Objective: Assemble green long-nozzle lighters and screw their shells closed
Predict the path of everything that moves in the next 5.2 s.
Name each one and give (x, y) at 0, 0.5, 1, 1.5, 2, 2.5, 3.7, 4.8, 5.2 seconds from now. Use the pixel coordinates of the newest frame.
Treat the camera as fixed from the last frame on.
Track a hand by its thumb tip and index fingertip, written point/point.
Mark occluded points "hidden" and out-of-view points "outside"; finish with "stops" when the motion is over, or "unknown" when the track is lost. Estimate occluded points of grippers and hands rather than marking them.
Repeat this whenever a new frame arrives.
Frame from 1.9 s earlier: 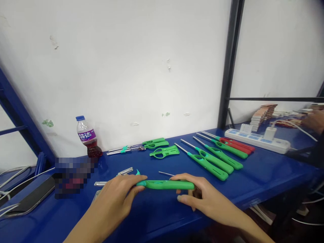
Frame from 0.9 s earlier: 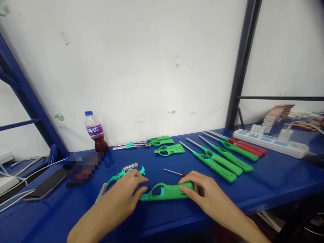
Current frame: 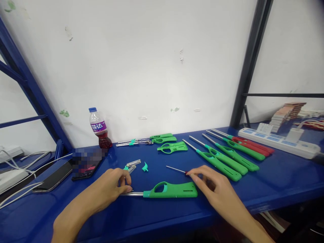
small red and clear handled screwdriver: (186, 173) (187, 175) (187, 173) (191, 166) (212, 174) (212, 169) (195, 170) (215, 167) (214, 166)
left hand: (129, 185)/(129, 188) (132, 184)/(132, 190) (127, 187)/(128, 192) (149, 169)/(154, 171) (176, 178)/(182, 184) (183, 184)/(188, 193) (183, 185)/(188, 193) (187, 183)/(195, 185) (187, 183)/(195, 185)
right hand: (192, 174)/(187, 177) (194, 176)/(186, 173) (194, 176)/(186, 172) (200, 168)/(196, 162) (218, 160)/(210, 156) (219, 159)/(212, 155) (195, 160)/(185, 160) (221, 161)/(213, 159) (221, 161)/(212, 159)

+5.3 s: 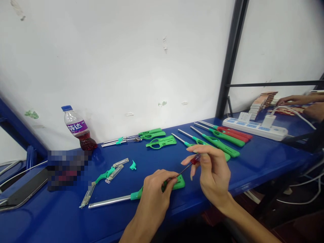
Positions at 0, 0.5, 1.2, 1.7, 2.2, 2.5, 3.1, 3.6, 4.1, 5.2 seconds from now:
small red and clear handled screwdriver: (194, 161) (196, 161) (187, 160) (182, 158) (183, 159) (179, 159) (184, 159) (181, 160) stops
left hand: (174, 178)/(182, 178) (173, 178)/(181, 169) (176, 178)/(183, 175) (172, 186)/(176, 180) (173, 186)/(176, 180) (171, 183)/(174, 177) (176, 187)/(179, 181) stops
right hand: (203, 153)/(195, 152) (205, 154)/(198, 149) (188, 154)/(179, 147) (178, 154)/(171, 147) (182, 153)/(173, 145) (172, 159)/(169, 149) (180, 155)/(174, 146) (180, 157)/(173, 143) (183, 157)/(174, 149) (176, 161)/(174, 147)

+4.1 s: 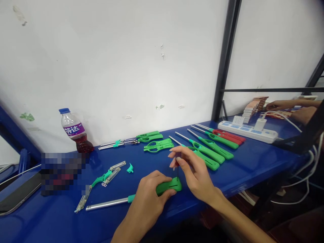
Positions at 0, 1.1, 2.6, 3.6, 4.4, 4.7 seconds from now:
right hand: (179, 159)/(170, 152) (172, 163)/(170, 150) (175, 163)/(171, 156) (178, 164)/(171, 158) (177, 162)/(168, 157) (175, 162)/(167, 158)

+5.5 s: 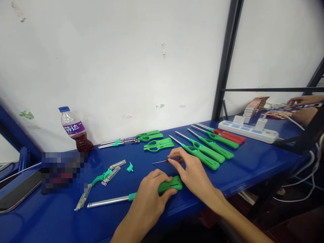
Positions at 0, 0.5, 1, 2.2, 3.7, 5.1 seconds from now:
green long-nozzle lighter: (144, 192) (144, 191) (135, 186) (167, 158) (164, 158) (189, 153)
small red and clear handled screwdriver: (168, 161) (168, 166) hidden (167, 168) stops
left hand: (173, 188)/(174, 183) (160, 189)/(174, 181) (150, 179)/(156, 169) (144, 178)/(159, 172) (153, 185)/(161, 191) (149, 184)/(158, 188)
right hand: (172, 160)/(170, 159) (172, 162)/(165, 165) (164, 180)/(155, 164) (179, 185)/(162, 163) (177, 181)/(166, 166) (193, 161)/(184, 150)

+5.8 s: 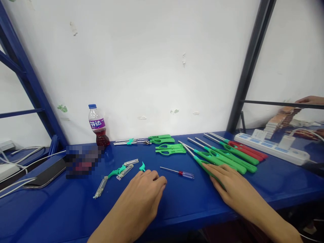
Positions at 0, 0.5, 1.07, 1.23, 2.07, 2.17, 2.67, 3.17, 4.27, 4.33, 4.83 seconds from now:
small red and clear handled screwdriver: (180, 173) (180, 173) (180, 173) (180, 173) (180, 173) (180, 173) (180, 173) (180, 173) (185, 164) (182, 163) (181, 162)
green lighter shell half: (171, 151) (171, 151) (171, 151) (170, 151) (170, 147) (170, 146) (166, 163) (167, 164) (171, 182) (172, 182) (168, 185)
green lighter shell half: (172, 146) (172, 146) (172, 146) (169, 147) (169, 144) (169, 144) (166, 149) (165, 153) stops
left hand: (160, 184)/(166, 191) (158, 183)/(164, 190) (147, 177)/(153, 183) (144, 177)/(152, 180) (142, 172)/(148, 179) (139, 171)/(146, 178) (132, 168)/(139, 171) (146, 178)/(153, 167) (141, 190)/(152, 189) (141, 191)/(153, 189) (145, 191)/(151, 187)
right hand: (210, 176)/(199, 164) (208, 174)/(198, 163) (175, 151)/(172, 145) (172, 152)/(169, 147) unknown

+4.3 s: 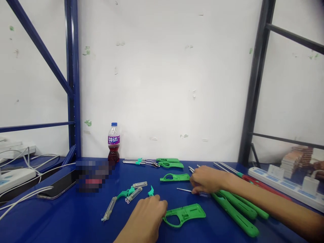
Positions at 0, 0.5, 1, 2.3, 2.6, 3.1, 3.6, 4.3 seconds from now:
metal nozzle tube with teal collar and wires: hidden (140, 162) (142, 159) (157, 218) (150, 220) (144, 217) (143, 221) (144, 221)
left hand: (151, 219)/(163, 219) (156, 219)/(162, 216) (147, 199)/(152, 202) unknown
right hand: (194, 192)/(190, 183) (143, 166)/(141, 161) (146, 162)/(144, 158) (186, 211)/(181, 206) (177, 212)/(174, 210) (178, 220)/(174, 218) (180, 223)/(175, 222) (182, 210)/(179, 211)

